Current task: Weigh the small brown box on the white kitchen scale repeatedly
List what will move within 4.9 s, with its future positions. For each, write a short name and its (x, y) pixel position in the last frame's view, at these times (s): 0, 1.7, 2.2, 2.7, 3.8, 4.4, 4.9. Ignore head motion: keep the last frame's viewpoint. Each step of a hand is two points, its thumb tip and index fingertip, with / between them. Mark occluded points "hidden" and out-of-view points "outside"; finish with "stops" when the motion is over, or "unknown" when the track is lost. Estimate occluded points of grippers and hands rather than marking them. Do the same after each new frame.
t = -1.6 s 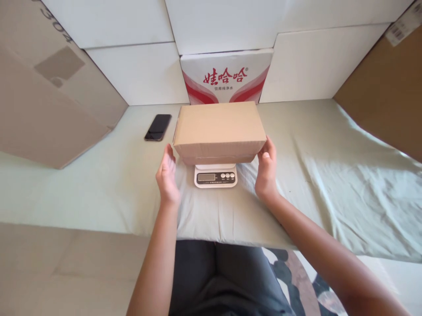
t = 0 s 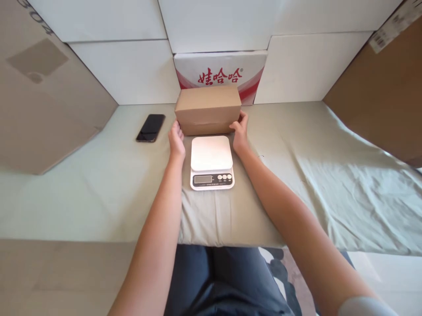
small brown cardboard box: (208, 111) (210, 103) (212, 118) (212, 134) stops
left hand: (173, 125)/(178, 116) (183, 124)/(183, 111) (172, 148)/(176, 129) (174, 168)/(175, 148) (169, 168)/(167, 148) stops
right hand: (230, 124)/(236, 113) (230, 123)/(233, 108) (237, 149)/(242, 123) (237, 163)/(242, 138) (243, 160)/(249, 136) (254, 152)/(257, 132) (251, 152)/(246, 135)

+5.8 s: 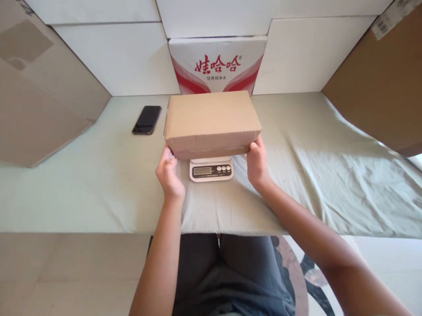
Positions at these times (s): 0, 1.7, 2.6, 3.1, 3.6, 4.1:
small brown cardboard box: (212, 126) (208, 105) stops
left hand: (174, 155)/(174, 138) (172, 116)/(178, 109) (167, 115)/(178, 110) (165, 108)/(179, 104) (166, 112)/(178, 112) (172, 111)/(180, 122)
right hand: (248, 142)/(242, 125) (236, 110)/(235, 101) (233, 110)/(232, 102) (232, 107)/(229, 101) (231, 108)/(229, 104) (230, 110)/(229, 103)

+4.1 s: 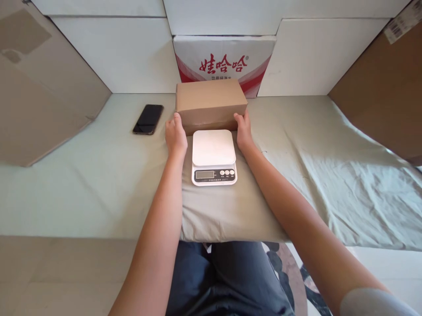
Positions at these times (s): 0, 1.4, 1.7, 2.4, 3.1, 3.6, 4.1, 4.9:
small brown cardboard box: (211, 107) (209, 107) (209, 106) (210, 104) (219, 126) stops
right hand: (236, 112)/(234, 104) (234, 114)/(233, 109) (233, 114)/(232, 109) (230, 115)/(234, 97) (248, 151)/(257, 124) (247, 153)/(254, 128) (246, 153)/(252, 129) (249, 150)/(254, 128)

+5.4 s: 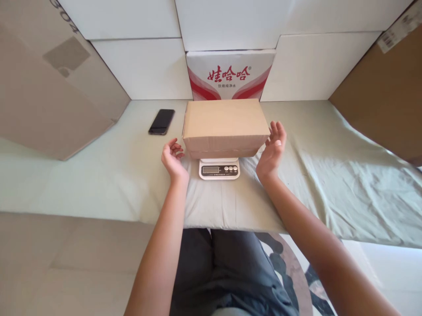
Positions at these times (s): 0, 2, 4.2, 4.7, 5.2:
small brown cardboard box: (225, 129) (225, 129) (221, 97) (219, 109) (218, 109)
left hand: (165, 144)/(175, 140) (161, 125)/(172, 137) (194, 118)/(194, 110) (190, 122)/(192, 114) unknown

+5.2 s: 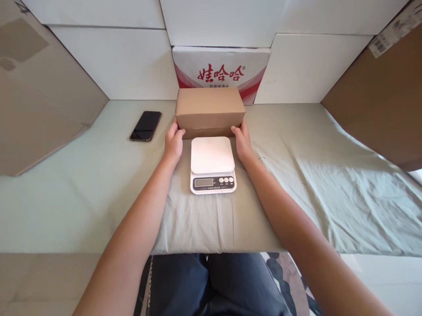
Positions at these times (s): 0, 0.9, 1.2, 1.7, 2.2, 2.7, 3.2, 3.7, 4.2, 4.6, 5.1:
small brown cardboard box: (210, 112) (218, 133) (218, 134) (215, 135) (214, 136) (216, 135) (216, 135) (225, 113) (208, 107) (210, 111) (211, 110)
right hand: (233, 127)/(233, 114) (248, 156)/(249, 136) (247, 157)/(249, 136) (245, 159)/(246, 139) (255, 156)/(259, 130) (259, 154)/(260, 130) (264, 153)/(254, 135) (273, 137)/(262, 118) (222, 120)/(232, 105) (224, 120)/(235, 105) (244, 116)/(250, 108)

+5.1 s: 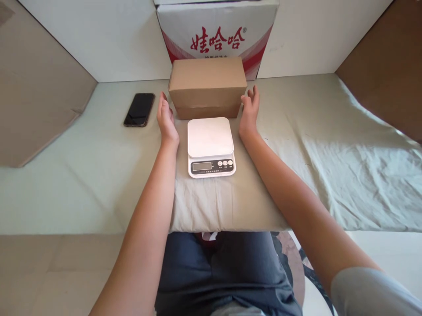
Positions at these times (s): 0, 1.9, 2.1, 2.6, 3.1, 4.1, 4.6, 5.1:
small brown cardboard box: (208, 88) (206, 90) (206, 89) (202, 87) (209, 77) (211, 112) stops
left hand: (160, 100)/(162, 91) (166, 100)/(176, 96) (168, 101)/(175, 96) (166, 102)/(173, 95) (161, 127)/(162, 98) (168, 153)/(167, 130) (163, 153)/(165, 131) (162, 154)/(161, 129)
right hand: (245, 92)/(251, 83) (238, 95)/(233, 90) (239, 94)/(234, 89) (234, 93)/(228, 91) (250, 110)/(245, 87) (246, 139)/(248, 114) (246, 142)/(250, 114) (251, 139)/(254, 112)

